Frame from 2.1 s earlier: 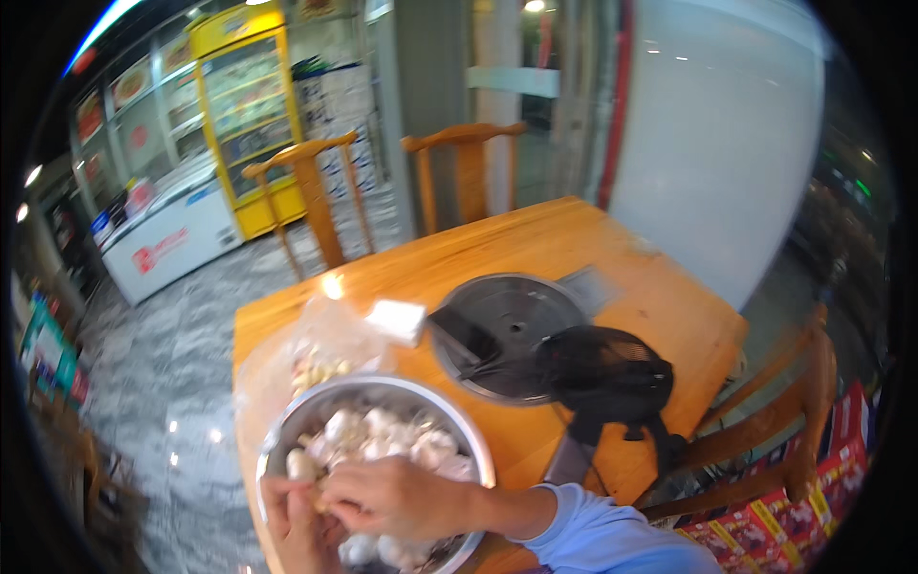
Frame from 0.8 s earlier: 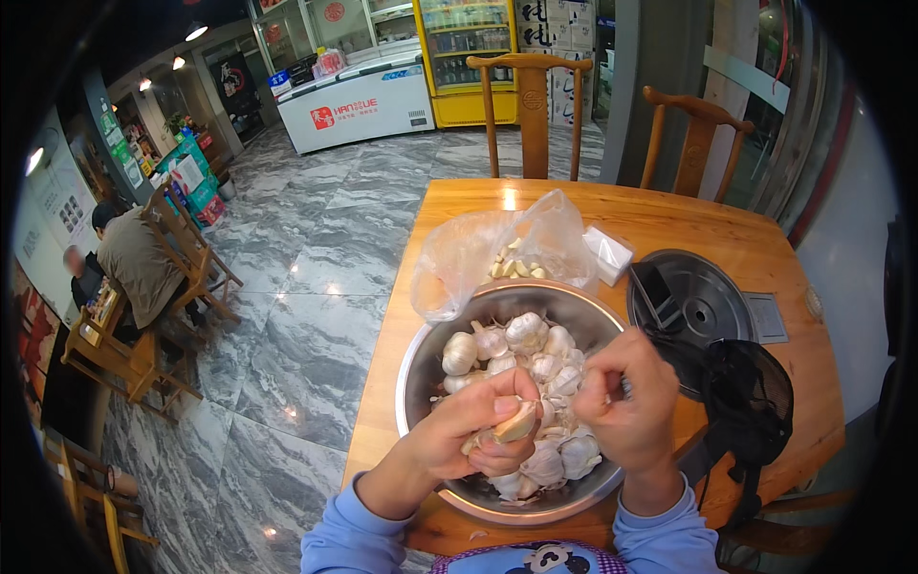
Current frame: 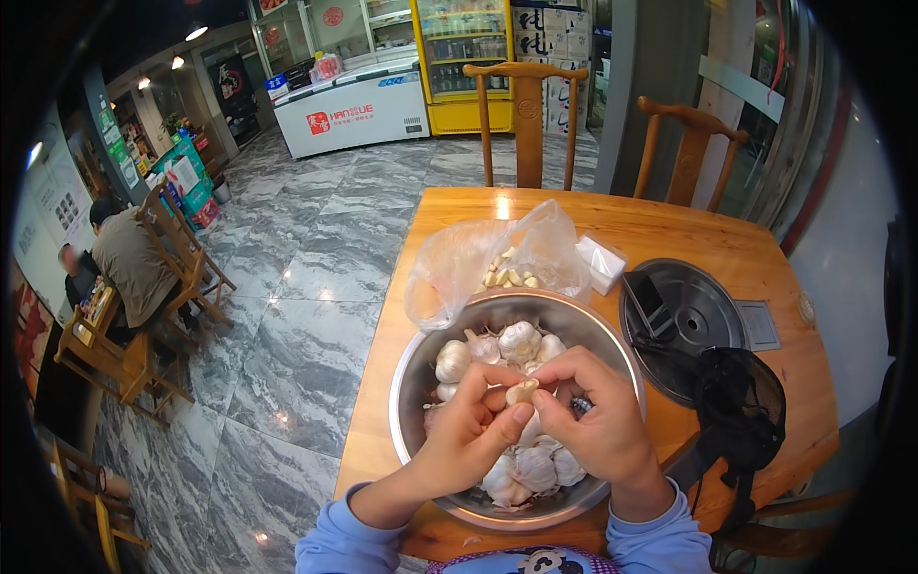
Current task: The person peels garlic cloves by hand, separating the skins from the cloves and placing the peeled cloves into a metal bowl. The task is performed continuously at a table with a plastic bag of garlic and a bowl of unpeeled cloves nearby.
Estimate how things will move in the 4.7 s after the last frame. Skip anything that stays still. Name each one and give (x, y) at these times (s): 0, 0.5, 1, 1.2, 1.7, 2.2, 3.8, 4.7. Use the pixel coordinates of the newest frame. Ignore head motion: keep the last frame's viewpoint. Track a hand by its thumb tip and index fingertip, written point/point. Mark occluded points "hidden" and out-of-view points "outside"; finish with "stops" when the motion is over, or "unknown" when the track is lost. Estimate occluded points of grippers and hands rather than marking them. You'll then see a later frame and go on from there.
plump garlic clove: (522, 392) (521, 406) (504, 395) (494, 370) (517, 399) (516, 398) (517, 387) (524, 391)
small metal peeling tool: (581, 405) (575, 408) (617, 387) (607, 382) hidden hidden (585, 402) hidden
left hand: (527, 407)/(520, 383) (533, 420)/(522, 394) (504, 411)/(506, 377) (481, 377)/(503, 352) (501, 387)/(519, 386) (498, 381)/(520, 387) (517, 390)/(523, 380) (509, 387)/(538, 371)
right hand: (535, 399)/(539, 384) (535, 402)/(538, 394) (580, 371)/(583, 360) (574, 369)/(569, 359) (537, 397)/(535, 379) (534, 401)/(544, 389) (544, 405)/(550, 393) (543, 403)/(538, 374)

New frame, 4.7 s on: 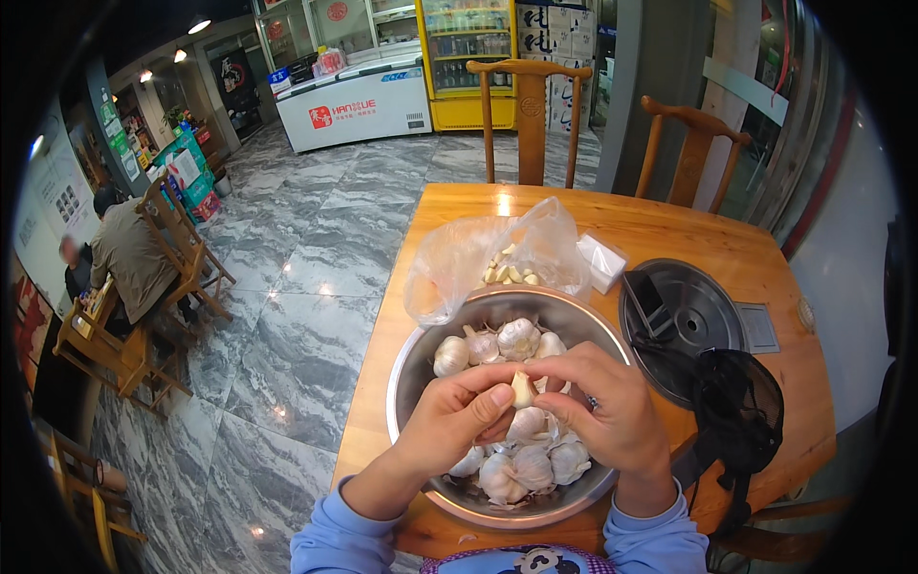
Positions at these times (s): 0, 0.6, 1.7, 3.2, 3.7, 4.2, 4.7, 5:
plump garlic clove: (522, 389) (524, 398) (512, 378) (514, 382) (504, 375) (521, 383) (516, 385) (514, 383)
left hand: (507, 385)/(537, 370) (514, 395)/(538, 376) (485, 363)/(492, 372) (514, 405)/(515, 359) (502, 382)/(504, 350) (505, 388)/(516, 373) (514, 395)/(510, 376) (500, 381)/(504, 379)
right hand: (541, 402)/(537, 372) (540, 407)/(545, 392) (524, 409)/(534, 380) (530, 398)/(536, 386) (542, 404)/(546, 388) (529, 405)/(529, 370) (533, 396)/(543, 381) (537, 393)/(548, 375)

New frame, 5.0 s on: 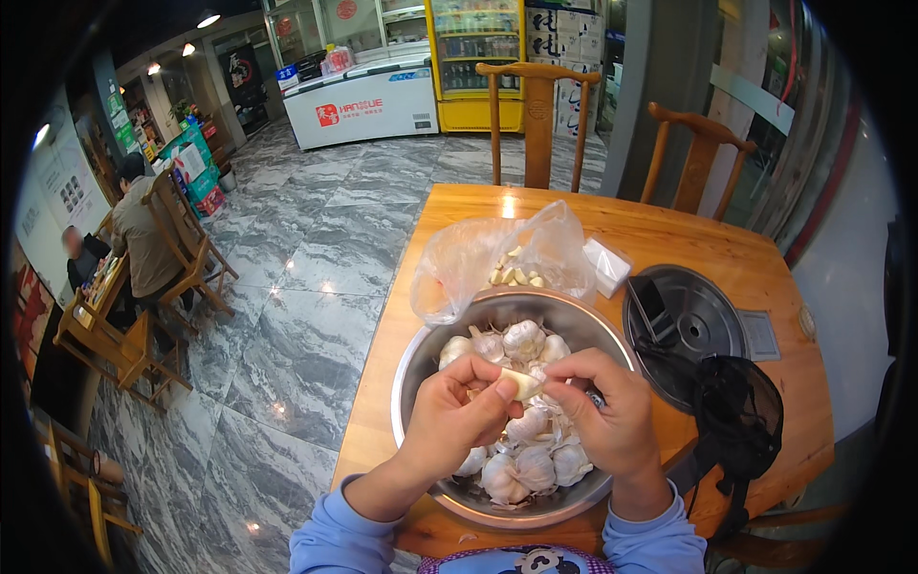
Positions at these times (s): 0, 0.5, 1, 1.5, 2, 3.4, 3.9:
plump garlic clove: (521, 383) (523, 384) (526, 385) (518, 376) (537, 307) hidden hidden
left hand: (506, 381)/(510, 379) (517, 399)/(511, 370) (522, 407)/(512, 378) (496, 375)/(503, 370) (491, 355)/(524, 368) (490, 396)/(479, 395) (476, 406)/(478, 391)
right hand: (543, 393)/(554, 376) (541, 394)/(551, 378) (548, 393)/(556, 385) (565, 396)/(568, 377) (549, 334)/(549, 294) (521, 416)/(511, 401) (501, 424)/(506, 408)

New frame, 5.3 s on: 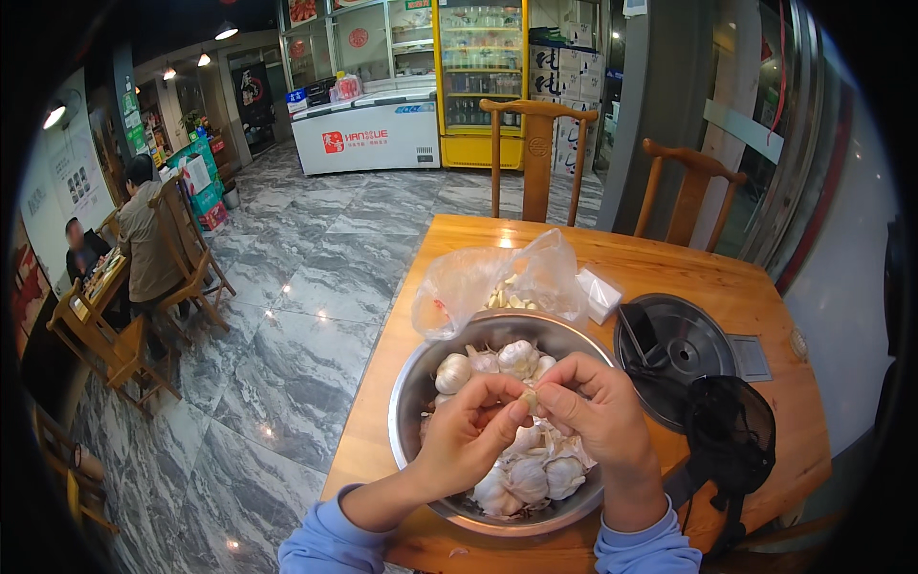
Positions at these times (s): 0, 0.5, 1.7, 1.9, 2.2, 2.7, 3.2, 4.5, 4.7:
slender garlic clove: (529, 397) (504, 380) (512, 382) (489, 362) (515, 388) (527, 405) (490, 369) (524, 404) (513, 388)
left hand: (521, 410)/(525, 392) (492, 375)/(515, 379) (499, 379)/(525, 378) (478, 357)/(505, 355) (502, 384)/(521, 376) (517, 400)/(529, 403) (482, 364)/(506, 372) (514, 393)/(526, 396) (505, 383)/(523, 381)
right hand: (544, 391)/(537, 388) (547, 384)/(549, 369) (529, 408)/(541, 401) (544, 419)/(556, 407) (544, 404)/(557, 389) (537, 409)/(547, 397) (541, 427)/(544, 423) (544, 408)/(546, 395) (540, 407)/(543, 388)

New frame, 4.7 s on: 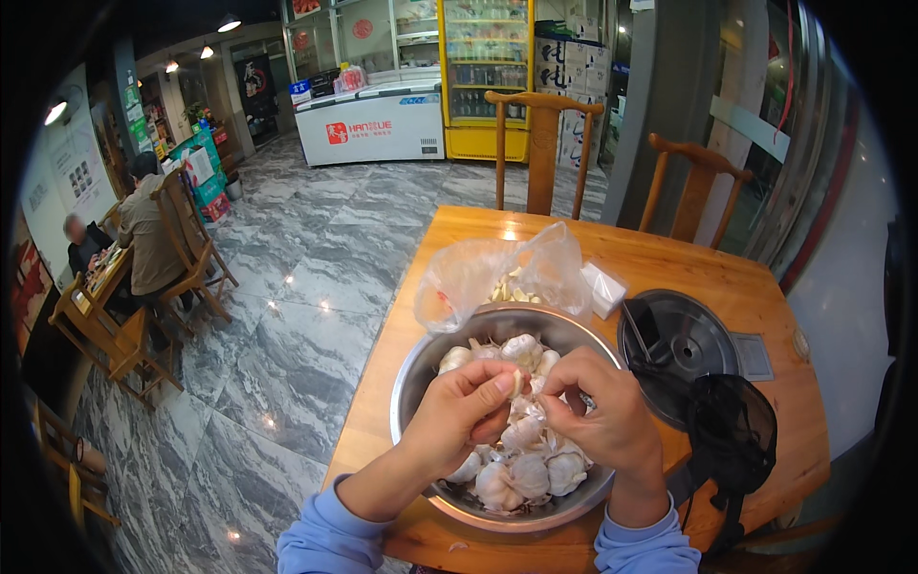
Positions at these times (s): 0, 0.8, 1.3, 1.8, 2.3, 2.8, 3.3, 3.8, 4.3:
slender garlic clove: (516, 383) (531, 382) (534, 388) (496, 359) (530, 387) (529, 411) (508, 371) (521, 382) (526, 388)
left hand: (508, 377)/(526, 376) (524, 396)/(523, 376) (519, 394)/(519, 386) (483, 360)/(488, 357) (517, 385)/(518, 383) (520, 400)/(519, 401) (493, 365)/(493, 371) (517, 390)/(521, 376) (519, 401)/(521, 387)
right hand: (543, 403)/(547, 383) (541, 393)/(544, 381) (548, 394)/(551, 386) (552, 382)/(560, 370) (538, 398)/(544, 388) (539, 417)/(544, 406) (545, 415)/(546, 398) (539, 389)/(539, 377) (534, 394)/(533, 380)

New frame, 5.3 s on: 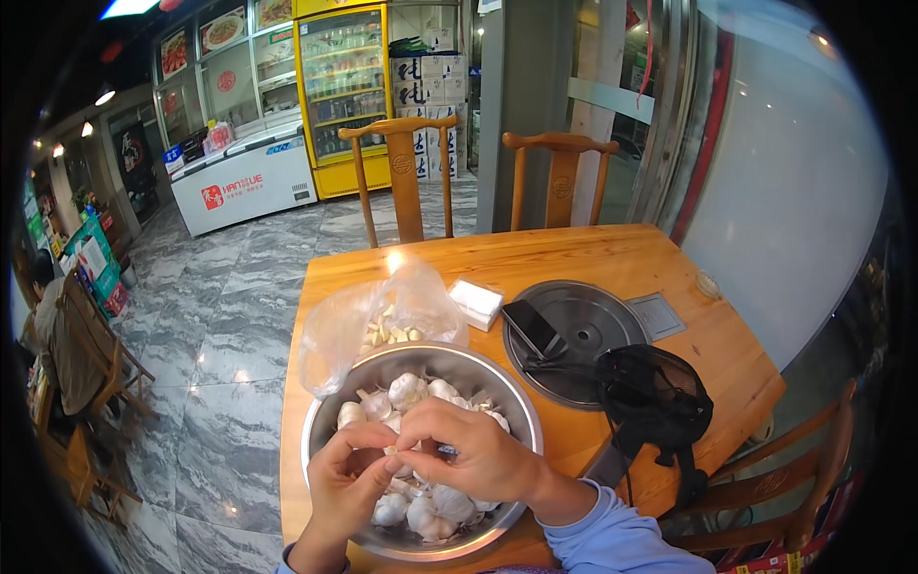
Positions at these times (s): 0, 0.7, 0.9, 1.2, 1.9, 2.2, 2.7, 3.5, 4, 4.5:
slender garlic clove: (393, 452) (417, 456) (419, 459) (419, 451) (401, 435) (402, 436) (406, 438) (398, 432) (407, 427) (405, 427)
left hand: (399, 460)/(390, 439) (414, 461)/(417, 445) (414, 462)/(419, 447) (415, 456)/(423, 443) (391, 441)/(401, 432) (398, 441)/(402, 433) (404, 442)/(405, 435) (377, 425)/(391, 421) (377, 423)/(401, 429) (396, 440)/(392, 440)
right hand: (404, 459)/(404, 446) (421, 460)/(423, 447) (423, 461)/(425, 451) (422, 452)/(425, 443) (419, 446)/(416, 429) (415, 443)/(411, 432) (418, 443)/(417, 430) (423, 433)/(416, 419) (415, 432)/(414, 420) (412, 436)/(416, 427)

